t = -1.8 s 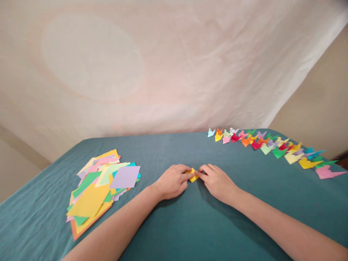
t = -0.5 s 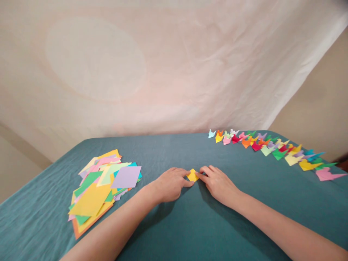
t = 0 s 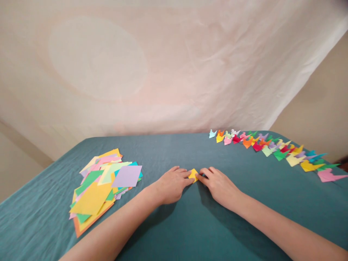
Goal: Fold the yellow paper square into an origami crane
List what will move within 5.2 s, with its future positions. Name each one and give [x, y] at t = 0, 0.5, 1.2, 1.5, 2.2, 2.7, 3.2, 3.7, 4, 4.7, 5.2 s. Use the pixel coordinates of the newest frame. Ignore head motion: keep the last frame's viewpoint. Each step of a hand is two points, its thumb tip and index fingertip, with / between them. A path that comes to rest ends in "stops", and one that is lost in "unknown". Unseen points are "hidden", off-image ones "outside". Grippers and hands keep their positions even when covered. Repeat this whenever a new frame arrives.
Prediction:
left hand: [185, 188]/[197, 182] [185, 189]/[197, 185] [178, 182]/[198, 174] [180, 185]/[197, 181] [185, 179]/[198, 178] [189, 177]/[194, 173] [188, 176]/[192, 170] [188, 171]/[191, 171] [188, 170]/[191, 171] [189, 173]/[192, 172] [190, 172]/[191, 172]
right hand: [206, 181]/[196, 177] [212, 184]/[195, 180] [207, 181]/[197, 177] [207, 182]/[196, 176] [201, 176]/[195, 177] [197, 178]/[191, 174] [198, 177]/[192, 172] [198, 178]/[191, 173] [197, 177]/[191, 172] [195, 171]/[190, 170] [194, 170]/[191, 170]

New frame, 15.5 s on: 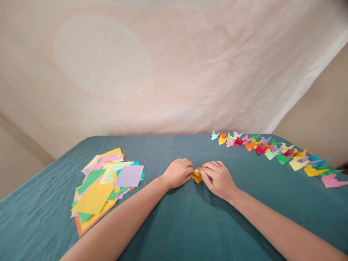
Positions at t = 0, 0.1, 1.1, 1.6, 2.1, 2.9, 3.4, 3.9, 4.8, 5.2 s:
left hand: [194, 174]/[193, 175] [195, 174]/[194, 174] [194, 174]/[193, 174] [195, 173]/[190, 174] [196, 174]/[192, 175] [186, 172]/[197, 174] [185, 172]/[197, 174] [188, 173]/[196, 175] [189, 175]/[195, 176] [189, 175]/[195, 176]
right hand: [203, 173]/[198, 173] [207, 174]/[198, 171] [201, 174]/[197, 174] [201, 174]/[197, 174] [200, 176]/[196, 175] [204, 177]/[195, 178] [202, 176]/[192, 176] [205, 178]/[193, 179] [210, 187]/[196, 184] [214, 191]/[197, 191]

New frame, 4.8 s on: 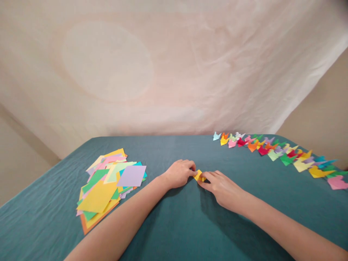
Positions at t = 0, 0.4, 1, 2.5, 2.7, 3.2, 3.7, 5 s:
left hand: [191, 175]/[197, 176] [191, 175]/[197, 176] [187, 172]/[199, 174] [192, 175]/[200, 171] [195, 177]/[201, 174] [195, 177]/[201, 174] [204, 182]/[202, 168] [202, 176]/[206, 169]
right hand: [212, 187]/[198, 184] [216, 191]/[199, 191] [213, 185]/[196, 179] [214, 190]/[197, 185] [214, 188]/[197, 188] [211, 176]/[204, 173] [206, 179]/[206, 175] [209, 178]/[209, 179]

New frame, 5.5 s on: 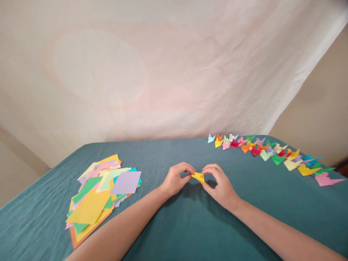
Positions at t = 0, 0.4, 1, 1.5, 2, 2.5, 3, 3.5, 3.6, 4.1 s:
left hand: [191, 175]/[195, 175] [194, 178]/[197, 174] [197, 186]/[201, 179] [198, 187]/[201, 176] [198, 187]/[200, 177] [198, 187]/[200, 177] [198, 187]/[200, 177] [198, 187]/[200, 178] [198, 187]/[200, 178] [196, 184]/[199, 176]
right hand: [206, 181]/[202, 175] [206, 179]/[202, 180] [204, 181]/[198, 181] [207, 177]/[207, 179] [204, 178]/[207, 181] [204, 179]/[206, 182] [204, 178]/[206, 182] [204, 178]/[205, 181] [204, 178]/[205, 181] [203, 180]/[202, 181]

